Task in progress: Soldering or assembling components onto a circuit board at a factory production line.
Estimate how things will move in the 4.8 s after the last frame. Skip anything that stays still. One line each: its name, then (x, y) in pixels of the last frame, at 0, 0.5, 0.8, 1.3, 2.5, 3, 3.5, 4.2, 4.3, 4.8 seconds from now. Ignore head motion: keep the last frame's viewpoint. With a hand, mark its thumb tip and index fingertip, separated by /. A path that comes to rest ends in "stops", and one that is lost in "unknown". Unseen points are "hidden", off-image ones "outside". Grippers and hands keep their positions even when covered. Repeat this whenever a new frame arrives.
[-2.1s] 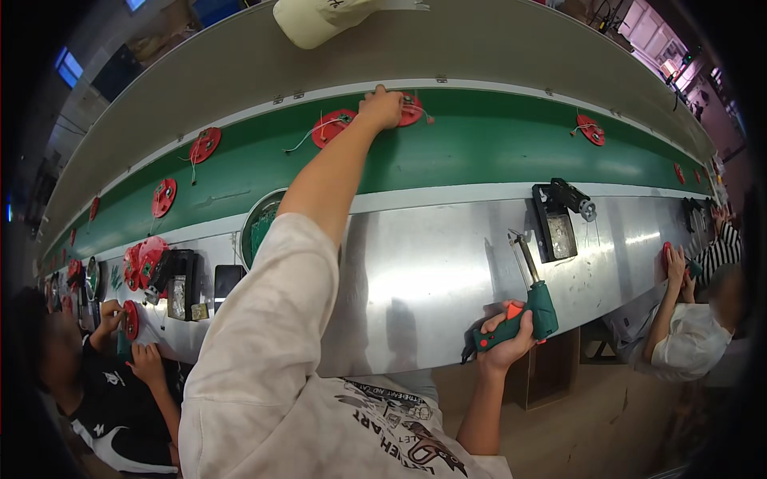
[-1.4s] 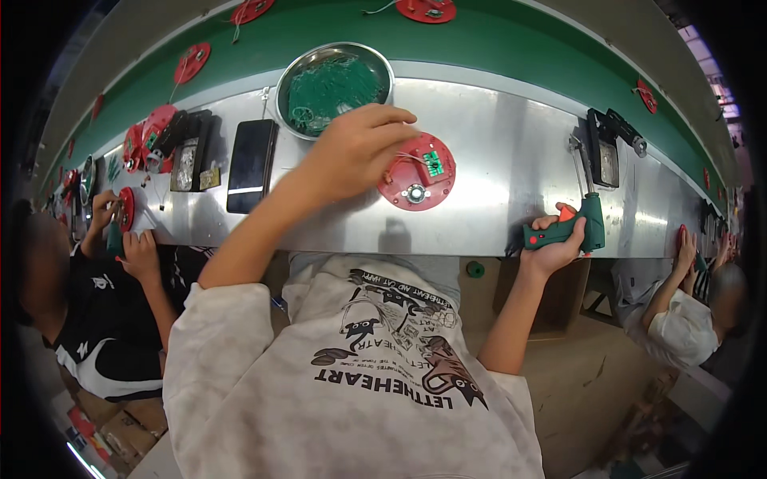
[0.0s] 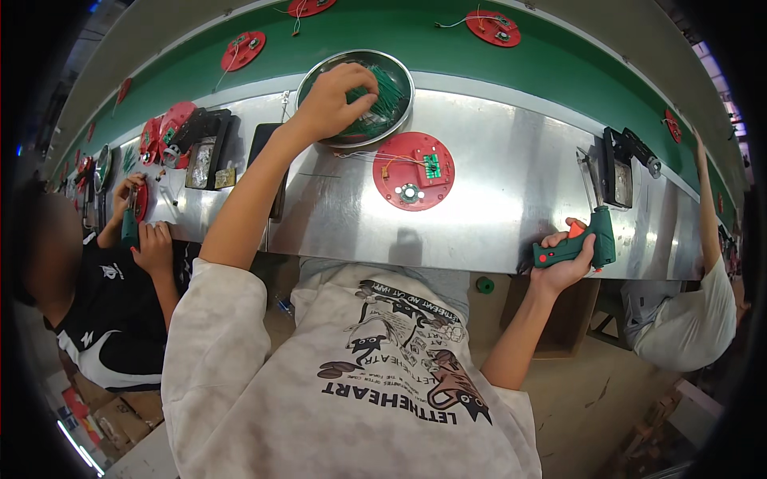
green soldering gun: (597, 237) (582, 236) (540, 256) (514, 243) (526, 243) (508, 246) (514, 240) (569, 236) (570, 231) (591, 260)
red disc with circuit board: (413, 171) (413, 171) (413, 171) (413, 171) (413, 171) (413, 171) (413, 171) (413, 171) (413, 171) (460, 163)
left hand: (373, 99)/(374, 93) (357, 74)/(356, 68) (406, 163)/(410, 156) (411, 175)/(410, 170) (409, 172)/(411, 169) (412, 180)/(416, 169) (412, 179)/(414, 170) (413, 181)/(416, 172) (412, 181)/(415, 171) (465, 182)/(469, 151)
right hand: (597, 237)/(576, 219) (575, 243)/(562, 221) (519, 275)/(517, 243) (494, 263)/(496, 235) (506, 259)/(505, 231) (488, 261)/(491, 235) (492, 256)/(490, 238) (553, 244)/(545, 222) (556, 238)/(547, 218) (586, 256)/(568, 235)

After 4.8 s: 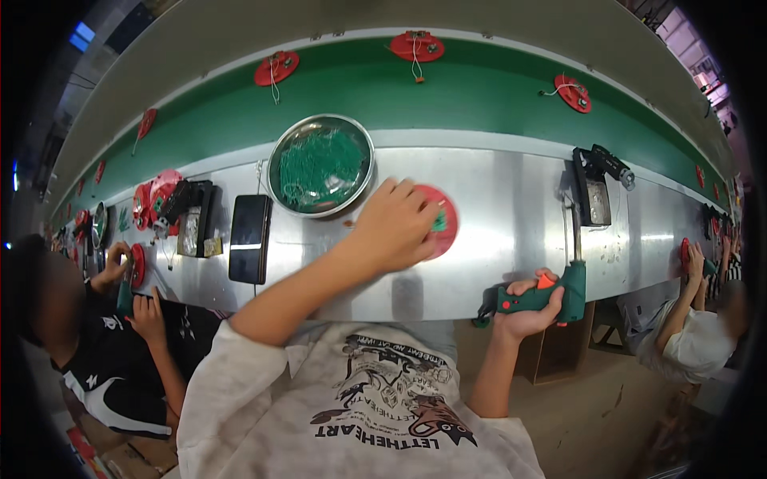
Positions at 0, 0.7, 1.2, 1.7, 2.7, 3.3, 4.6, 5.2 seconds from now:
green soldering gun: (569, 291) (562, 286) (563, 284) (562, 279) (489, 306) (487, 302) (497, 301) (489, 305)
red disc with circuit board: (422, 222) (531, 98) stops
red disc with circuit board: (416, 47) (435, 49) (402, 241) (371, 251) stops
left hand: (432, 235)/(433, 204) (431, 40)/(420, 42) (402, 234)/(396, 226) (343, 161)/(347, 155) (375, 248)/(374, 245) (380, 249)/(377, 250) (374, 250)/(373, 247) (383, 251)/(379, 252)
right hand: (564, 288)/(543, 270) (558, 285)/(538, 267) (557, 281)/(537, 265) (557, 275)/(535, 264) (469, 326)/(472, 295) (470, 323)/(471, 296) (478, 320)/(476, 292) (467, 325)/(469, 301)

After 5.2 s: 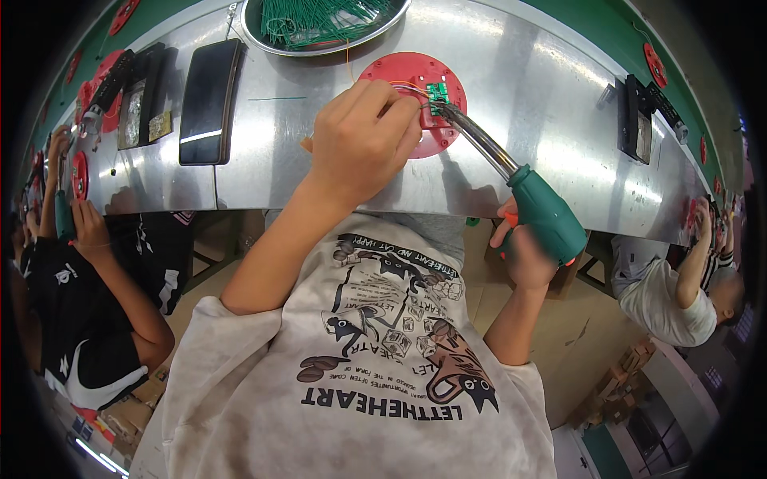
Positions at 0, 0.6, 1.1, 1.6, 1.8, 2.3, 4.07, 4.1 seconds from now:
green soldering gun: (542, 210) (557, 211) (563, 206) (605, 197) (610, 205) (602, 225) (611, 211) (611, 211)
red disc with circuit board: (412, 104) (412, 104) (412, 104) (412, 104) (411, 105) outside (644, 51) (644, 51)
red disc with circuit board: outside outside outside outside outside outside (405, 123) (405, 121)
left hand: (411, 114)/(406, 114) (412, 116)/(408, 114) (410, 114)/(410, 111) (378, 113)/(374, 101) (391, 148)/(389, 140) outside (413, 106)/(416, 96) (408, 102)/(410, 91)
right hand: (511, 229)/(516, 199) (531, 230)/(523, 203) (538, 217)/(538, 188) (593, 195)/(577, 180) (600, 203)/(584, 187) (596, 222)/(582, 201) (609, 206)/(590, 186) (609, 206)/(589, 186)

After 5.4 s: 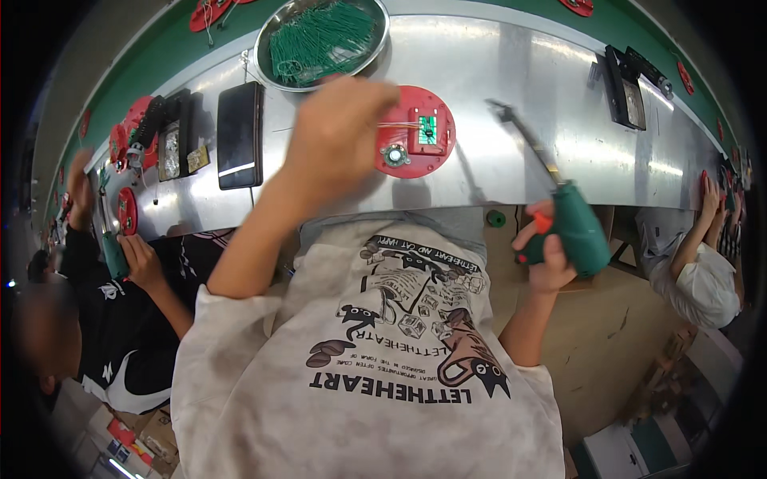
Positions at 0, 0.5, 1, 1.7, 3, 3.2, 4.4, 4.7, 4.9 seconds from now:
green soldering gun: (574, 224) (526, 212) (526, 207) (538, 209) (553, 207) (575, 196) (608, 174) stops
red disc with circuit board: hidden hidden hidden hidden hidden hidden outside (457, 122) (402, 128)
left hand: (379, 103)/(388, 94) (405, 140)/(405, 133) (407, 140)/(408, 132) (404, 140)/(407, 132) (404, 147)/(410, 133) (404, 147)/(410, 133) outside (441, 102)/(433, 93) (394, 120)/(382, 108)
right hand: (550, 232)/(551, 193) (502, 233)/(503, 199) (503, 232)/(504, 196) (513, 228)/(513, 195) (532, 223)/(527, 191) (554, 205)/(549, 175) (605, 170)/(583, 158) stops

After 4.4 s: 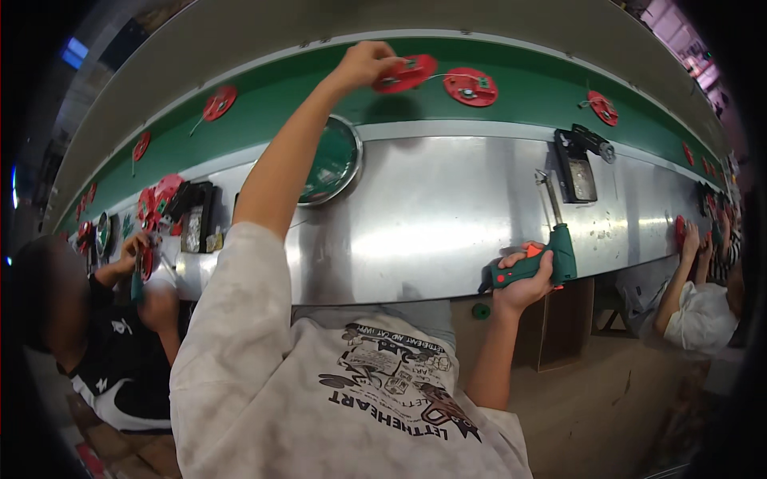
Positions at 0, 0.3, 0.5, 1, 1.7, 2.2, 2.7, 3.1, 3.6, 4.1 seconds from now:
green soldering gun: (556, 254) (557, 252) (556, 249) (555, 248) (462, 289) (456, 290) (475, 286) (466, 292) (458, 287) hidden
red disc with circuit board: (405, 73) (408, 234) (367, 240) (353, 236) stops
left hand: (396, 62)/(391, 63) (398, 217)/(393, 209) (363, 233)/(355, 222) (314, 171)/(309, 174) (354, 241)/(353, 234) stops
right hand: (552, 251)/(532, 244) (555, 251)/(532, 244) (554, 249)/(530, 243) (553, 246)/(530, 241) (447, 306)/(450, 276) (439, 309)/(437, 288) (454, 306)/(453, 279) (444, 309)/(447, 282) (440, 307)/(439, 278) unknown

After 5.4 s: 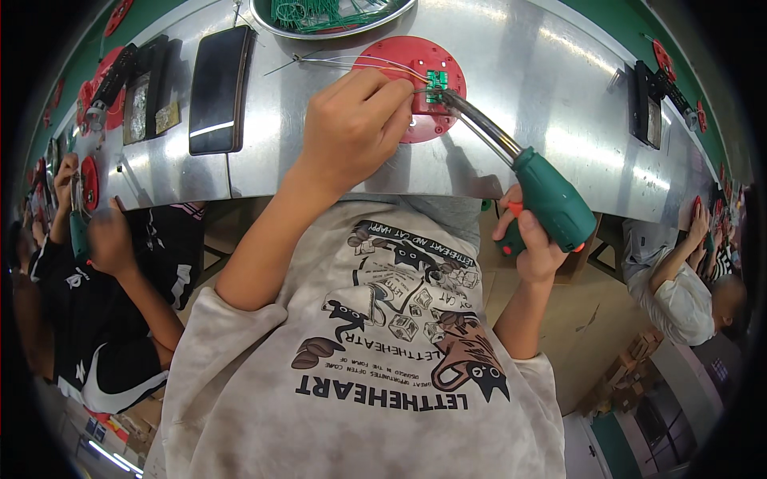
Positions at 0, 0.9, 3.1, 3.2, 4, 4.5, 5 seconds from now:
green soldering gun: (549, 194) (607, 166) (624, 192) (627, 193) (627, 189) (555, 208) (555, 195)
red disc with circuit board: (409, 89) (413, 84) (635, 24) stops
red disc with circuit board: hidden hidden (523, 99) (514, 103) (460, 98) (453, 98) (453, 98)
left hand: (403, 100)/(406, 93) (402, 102)/(406, 97) (513, 51)/(510, 50) (497, 74)/(496, 71) (437, 101)/(432, 95) stops
right hand: (519, 216)/(517, 181) (597, 169)/(578, 145) (623, 181)/(612, 163) (622, 182)/(610, 165) (619, 185)/(605, 165) (530, 219)/(537, 185) (529, 210)/(534, 178)

